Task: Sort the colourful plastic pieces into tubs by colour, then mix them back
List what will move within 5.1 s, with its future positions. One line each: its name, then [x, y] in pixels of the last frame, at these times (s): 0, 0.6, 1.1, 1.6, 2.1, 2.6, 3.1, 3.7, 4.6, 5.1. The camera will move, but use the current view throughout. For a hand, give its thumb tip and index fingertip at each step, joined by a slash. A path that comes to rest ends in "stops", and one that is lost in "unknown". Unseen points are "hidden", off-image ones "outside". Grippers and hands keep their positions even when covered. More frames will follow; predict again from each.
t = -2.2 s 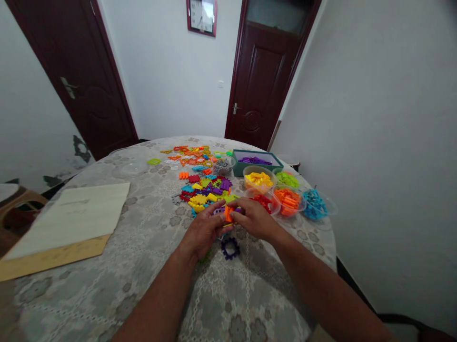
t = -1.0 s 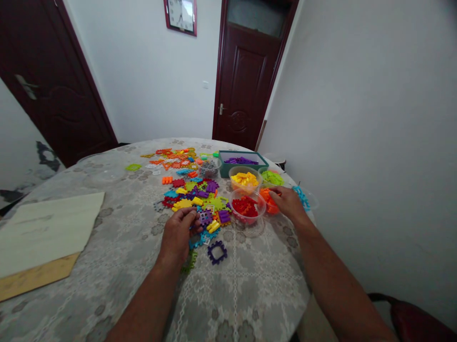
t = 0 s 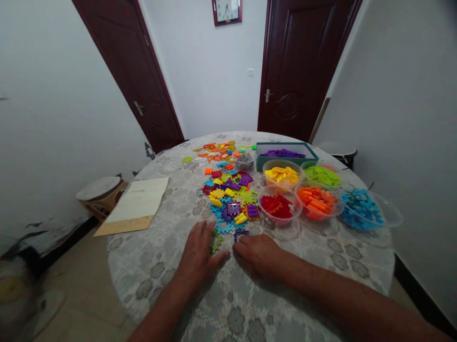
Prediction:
purple square frame piece: [241, 235] [236, 236] [234, 235] [232, 237] [234, 237] [234, 237] [234, 238] [236, 233] hidden hidden
green toothed ring piece: [216, 241] [216, 241] [217, 237] [221, 236] [225, 240] [227, 244] [227, 248] [222, 232] hidden hidden
left hand: [223, 247]/[215, 222] [217, 244]/[212, 231] [216, 243]/[213, 231] [215, 246]/[213, 226] [221, 250]/[217, 227] [223, 252]/[219, 227] [227, 255]/[222, 230] [231, 242]/[226, 214] [231, 229]/[227, 198] [235, 224]/[232, 204]
right hand: [238, 257]/[239, 255] [242, 251]/[236, 247] [241, 246]/[236, 247] [238, 246]/[234, 247] [240, 247]/[236, 248] [240, 248]/[236, 247] [238, 247]/[235, 247] [239, 244]/[237, 243] [234, 242]/[229, 242] [236, 241]/[231, 241]

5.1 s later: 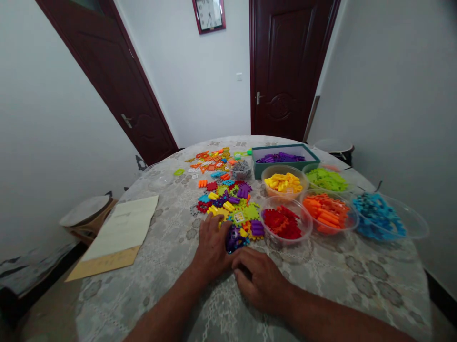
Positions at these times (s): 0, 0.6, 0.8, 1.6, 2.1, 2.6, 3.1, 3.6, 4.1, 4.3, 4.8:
purple square frame piece: hidden hidden hidden [208, 225] [180, 221] [182, 231] [190, 226] stops
purple gear disc: hidden hidden hidden hidden [192, 236] [196, 240] [203, 239] stops
blue toothed ring piece: hidden hidden hidden hidden [197, 236] [201, 240] [218, 231] [398, 207] [385, 213] hidden hidden
left hand: [238, 247]/[232, 223] [240, 243]/[237, 220] [239, 243]/[237, 223] [213, 226]/[215, 217] [193, 220]/[197, 209] [198, 224]/[199, 215] [206, 226]/[209, 213] stops
right hand: [241, 273]/[235, 275] [240, 276]/[234, 277] [240, 274]/[234, 276] [233, 281]/[229, 274] [237, 259]/[234, 258] [205, 264]/[202, 247] [224, 245]/[222, 237] [393, 209]/[394, 211] [406, 213]/[400, 212] [409, 217]/[392, 200] [403, 225]/[383, 210]

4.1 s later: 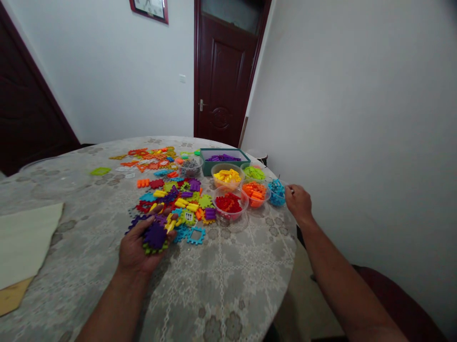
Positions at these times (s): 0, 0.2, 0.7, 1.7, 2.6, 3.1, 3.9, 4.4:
purple square frame piece: [136, 223] [134, 223] [136, 223] [132, 228] [144, 228] [159, 225] [180, 222] [214, 160]
green toothed ring piece: [155, 247] [155, 247] [155, 247] [153, 250] [162, 246] [162, 255] [162, 267] [163, 257]
purple gear disc: [155, 235] [155, 235] [155, 236] [155, 239] [174, 225] [216, 157] hidden hidden
purple lattice square piece: hidden hidden hidden hidden hidden [169, 234] [176, 237] [178, 230]
yellow ridged block: [170, 223] [170, 223] [171, 223] [169, 228] [172, 236] [175, 238] [179, 251] [180, 244]
left hand: [158, 221]/[159, 205] [158, 221]/[158, 204] [158, 221]/[160, 207] [154, 221]/[158, 208] [163, 221]/[166, 213] [176, 228]/[175, 211] [183, 241]/[189, 227] [177, 233]/[188, 220]
right hand: [288, 189]/[286, 189] [289, 191]/[283, 184] [287, 196]/[280, 190] [279, 194]/[273, 188] [186, 226]/[180, 225] [219, 162]/[219, 163] [188, 214]/[188, 214] [221, 162]/[222, 158]

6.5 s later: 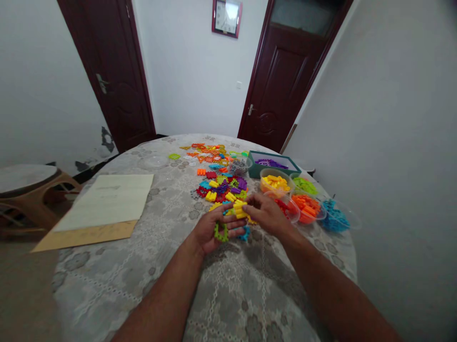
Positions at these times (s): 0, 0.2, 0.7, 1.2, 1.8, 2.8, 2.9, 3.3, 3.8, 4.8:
green toothed ring piece: [221, 232] [221, 227] [220, 225] [221, 217] [316, 173] hidden hidden hidden hidden hidden
yellow ridged block: [240, 209] [266, 184] hidden hidden hidden hidden hidden hidden hidden hidden
blue square frame piece: [245, 234] [245, 234] [245, 234] [245, 234] [245, 234] [245, 234] [245, 234] [246, 231] [244, 230] [232, 227]
blue toothed piece: hidden hidden hidden hidden [229, 221] [229, 221] [229, 221] [233, 225] [239, 226] hidden
left hand: [229, 221]/[235, 204] [227, 213]/[232, 203] [220, 200]/[228, 201] [214, 196]/[229, 198] [213, 197]/[217, 198] [208, 203]/[203, 192] [209, 203]/[204, 192] [231, 239]/[227, 206] [236, 237]/[230, 206] [238, 240]/[230, 205]
right hand: [245, 206]/[245, 206] [268, 183]/[268, 181] [259, 193]/[254, 191] [231, 222]/[226, 216] [319, 178]/[320, 173] [243, 235]/[242, 217] [243, 235]/[241, 218] [243, 234]/[235, 220] [245, 234]/[232, 221] unknown

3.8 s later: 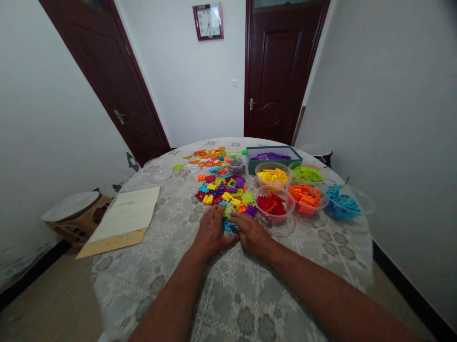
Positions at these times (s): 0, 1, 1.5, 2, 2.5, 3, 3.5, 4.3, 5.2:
blue square frame piece: [231, 229] [221, 228] hidden hidden hidden hidden hidden hidden [213, 219]
blue toothed piece: [226, 226] hidden hidden hidden hidden hidden hidden hidden [210, 225]
green gear with white lattice: [229, 211] hidden hidden hidden [224, 216] [225, 212] [224, 211] [223, 209] [214, 205]
left hand: [235, 236]/[226, 207] [237, 238]/[226, 206] [236, 233]/[224, 203] [229, 226]/[225, 205] [228, 225]/[227, 205] [226, 223]/[228, 204] [225, 222]/[230, 209] [223, 218]/[226, 206] [221, 209]/[218, 205]

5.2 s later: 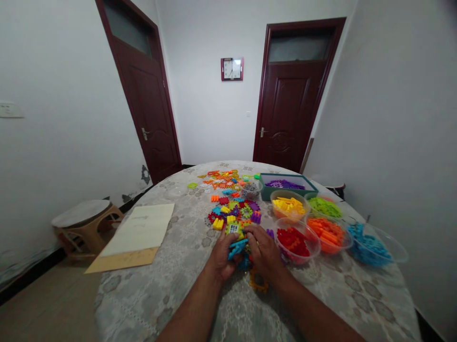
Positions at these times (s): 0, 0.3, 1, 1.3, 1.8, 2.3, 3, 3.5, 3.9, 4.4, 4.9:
blue square frame piece: [239, 245] [236, 243] [239, 245] [245, 242] [250, 238] [249, 236] [252, 235] [263, 223] [376, 222] hidden hidden
blue toothed piece: [234, 252] [233, 251] [235, 246] [238, 245] [243, 244] [244, 242] [238, 235] [236, 233] [240, 236] [245, 237] [245, 241]
right hand: [250, 235]/[242, 232] [249, 240]/[239, 234] [249, 252]/[243, 245] [251, 247]/[251, 245] [251, 240]/[250, 239] [254, 237]/[251, 240] [260, 233]/[257, 239] [274, 225]/[270, 222] [379, 221]/[385, 215] [324, 226]/[320, 221] [254, 244]/[253, 237]

